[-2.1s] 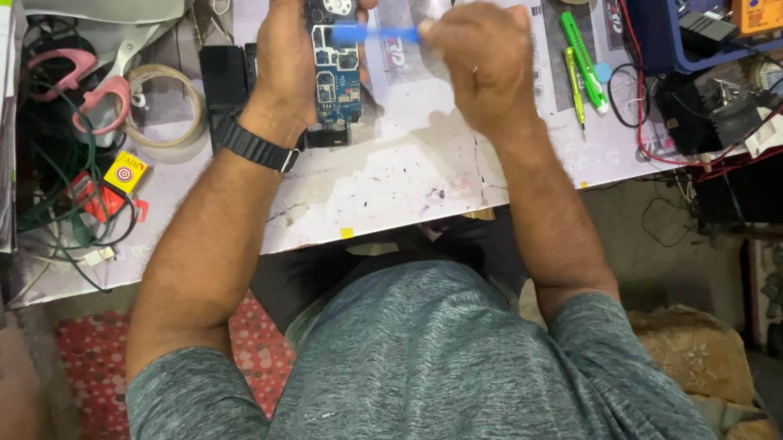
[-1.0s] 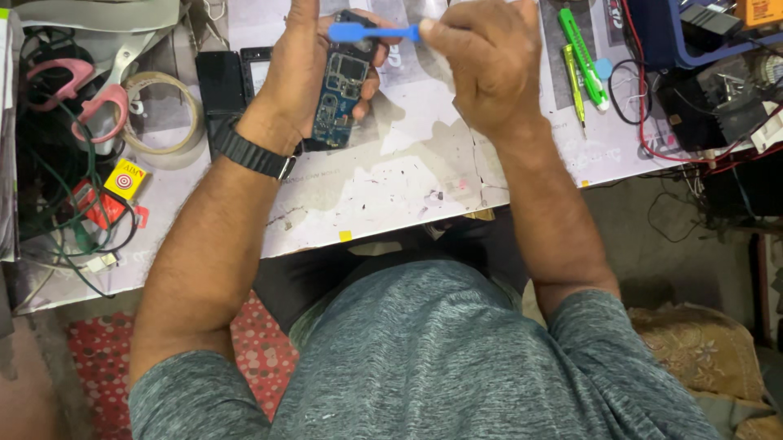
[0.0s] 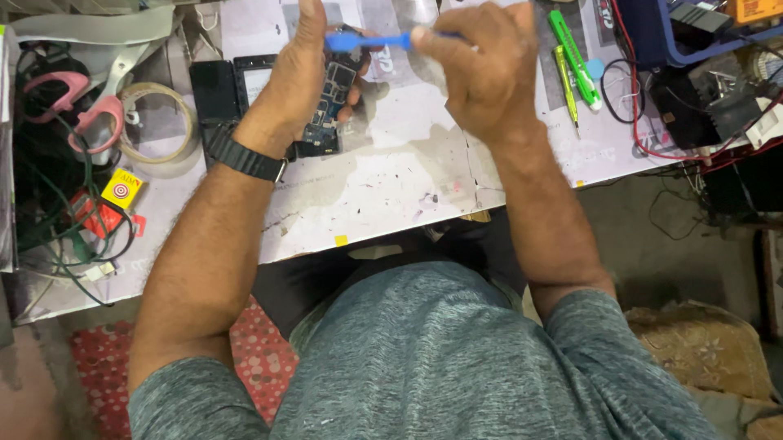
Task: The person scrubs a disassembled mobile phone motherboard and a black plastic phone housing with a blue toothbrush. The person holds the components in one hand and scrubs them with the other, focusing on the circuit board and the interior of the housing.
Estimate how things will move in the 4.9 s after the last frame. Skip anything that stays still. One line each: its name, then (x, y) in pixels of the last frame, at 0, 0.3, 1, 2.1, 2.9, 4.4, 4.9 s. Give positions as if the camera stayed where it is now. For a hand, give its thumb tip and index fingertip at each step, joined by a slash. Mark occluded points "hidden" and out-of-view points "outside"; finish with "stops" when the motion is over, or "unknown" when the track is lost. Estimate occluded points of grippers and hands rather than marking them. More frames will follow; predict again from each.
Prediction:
blue toothbrush: (403, 42) (414, 31) (400, 45) (430, 22) (429, 23) (430, 17) (399, 50)
blue phone motherboard with speaker: (335, 86) (335, 89) (332, 78) (321, 75) (316, 77) (326, 84) (339, 65)
left hand: (304, 8)/(371, 53) (298, 5)/(378, 48) outside/(370, 27) outside/(358, 6) outside/(360, 6) (355, 47)/(374, 23) (367, 75)/(379, 31)
right hand: (447, 42)/(421, 42) (452, 34)/(434, 27) (438, 44)/(417, 43) (464, 32)/(449, 18) (460, 30)/(447, 22) (453, 29)/(446, 15) (438, 44)/(419, 43)

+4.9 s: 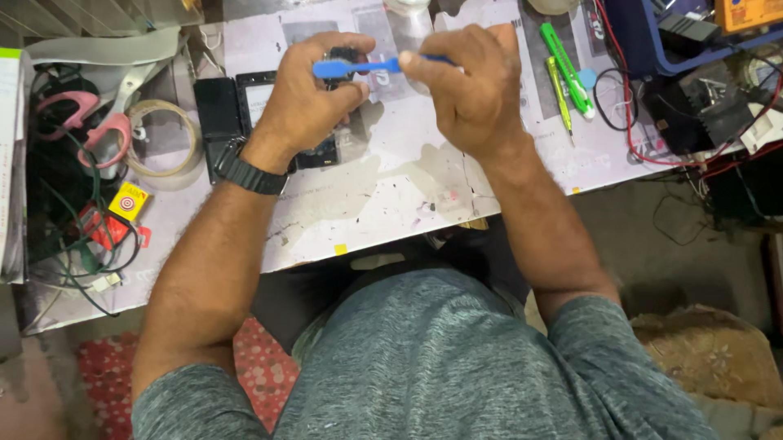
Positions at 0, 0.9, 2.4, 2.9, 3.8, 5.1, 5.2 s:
blue toothbrush: (390, 65) (395, 56) (380, 51) (377, 69) (362, 88) (372, 66) (364, 86)
blue phone motherboard with speaker: (335, 81) (335, 80) (325, 87) (316, 86) stops
left hand: (362, 89)/(372, 48) (355, 92)/(370, 52) (255, 11)/(361, 25) outside/(336, 20) outside/(350, 31) stops
right hand: (427, 58)/(409, 58) (430, 58)/(414, 55) (414, 60)/(398, 48) (403, 68)/(387, 62) (389, 85)/(374, 82) (407, 67)/(389, 63) (396, 77)/(380, 76)

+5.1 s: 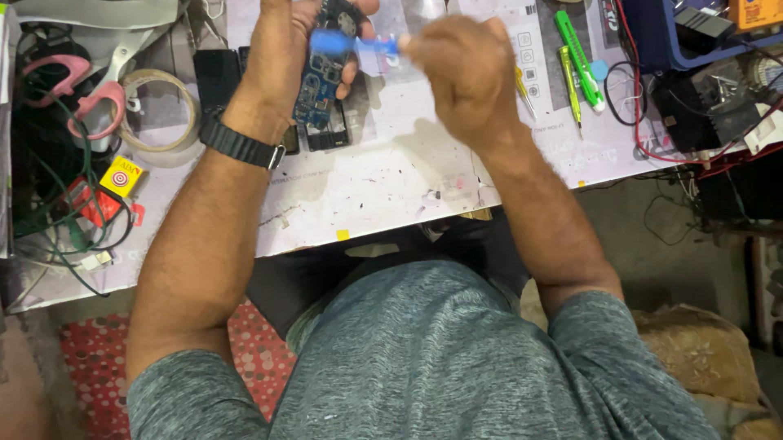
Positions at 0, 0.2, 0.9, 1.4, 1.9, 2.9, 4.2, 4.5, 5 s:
blue toothbrush: (389, 46) (379, 67) (389, 47) (388, 51) (371, 80) (389, 47) (384, 62) (382, 50) (398, 50)
left hand: outside/(369, 9) outside/(370, 9) outside outside/(348, 6) outside/(361, 4) outside/(365, 7) outside/(364, 11) outside/(353, 4) outside/(348, 7)
right hand: (425, 50)/(407, 44) (414, 60)/(398, 57) (418, 51)/(403, 44) (420, 57)/(404, 46) (394, 86)/(385, 76) (417, 51)/(404, 44) (417, 68)/(408, 62) (414, 57)/(403, 50) (425, 52)/(413, 46)

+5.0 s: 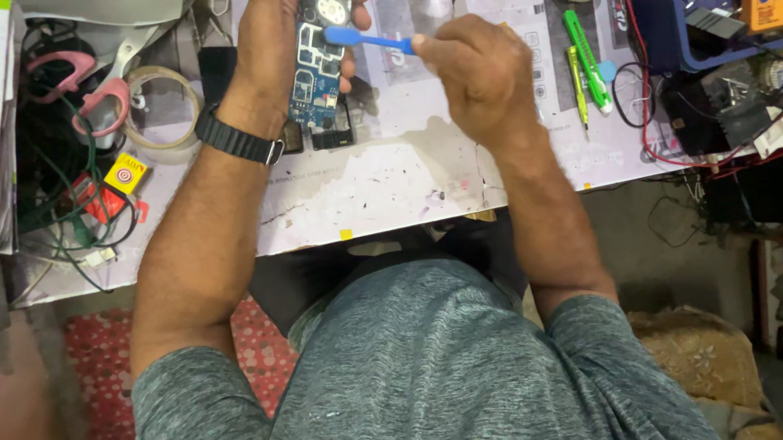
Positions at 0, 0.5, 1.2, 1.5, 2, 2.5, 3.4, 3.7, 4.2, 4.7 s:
blue toothbrush: (403, 45) (390, 56) (410, 49) (390, 74) (389, 73) (400, 74) (400, 70) (409, 70) (395, 74) (398, 74)
left hand: outside/(351, 0) outside/(355, 0) outside/(354, 8) outside/(352, 10) outside/(344, 5) outside/(348, 10) outside/(345, 14) outside/(348, 15) outside/(357, 19) outside/(354, 17)
right hand: (430, 48)/(418, 41) (419, 64)/(408, 53) (442, 56)/(427, 47) (417, 77)/(408, 69) (417, 82)/(408, 72) (414, 72)/(409, 67) (420, 74)/(414, 65) (433, 71)/(422, 64) (418, 79)/(416, 74) (427, 79)/(419, 73)

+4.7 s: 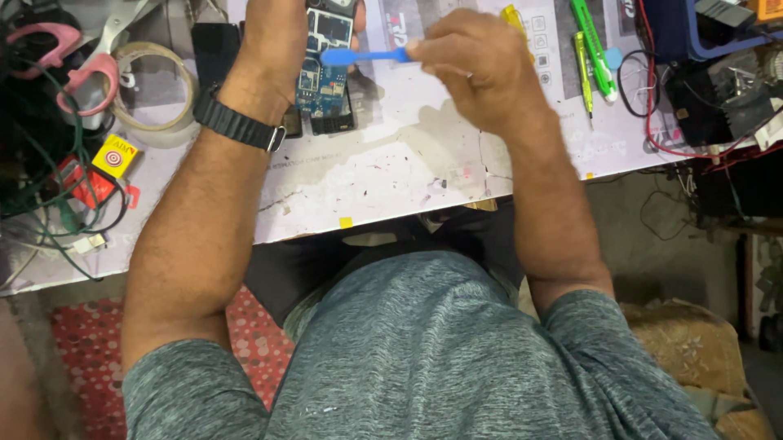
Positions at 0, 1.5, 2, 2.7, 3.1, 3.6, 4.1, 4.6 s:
blue toothbrush: (398, 55) (390, 64) (390, 61) (391, 63) (392, 62) (409, 52) (414, 41) (422, 28)
left hand: outside outside/(359, 7) outside/(354, 9) outside/(358, 13) outside/(359, 5) outside/(351, 3) outside/(353, 24) outside/(356, 8)
right hand: (428, 61)/(420, 55) (418, 69)/(407, 58) (421, 65)/(411, 58) (419, 69)/(413, 62) (416, 67)/(410, 58) (435, 60)/(426, 47) (439, 48)/(432, 40) (456, 46)/(444, 35)

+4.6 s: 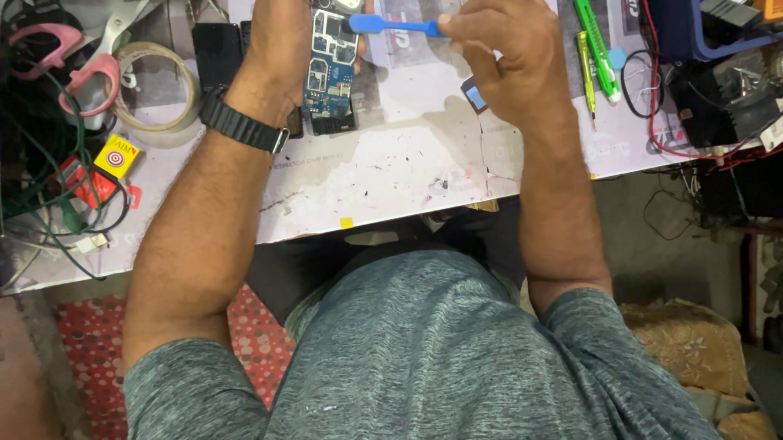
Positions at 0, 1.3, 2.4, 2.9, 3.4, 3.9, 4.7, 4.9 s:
blue toothbrush: (428, 27) (410, 34) (398, 58) (396, 65) (391, 71) stops
blue phone motherboard with speaker: (333, 49) (341, 58) (340, 60) (341, 61) (342, 63) (340, 59) stops
left hand: outside/(361, 7) outside/(378, 2) outside/(371, 17) outside/(374, 15) outside/(374, 16) outside/(372, 17) stops
right hand: (462, 45)/(450, 34) (436, 40)/(429, 29) (430, 62)/(419, 53) (427, 69)/(417, 59) (422, 72)/(410, 67) (415, 77)/(406, 69) stops

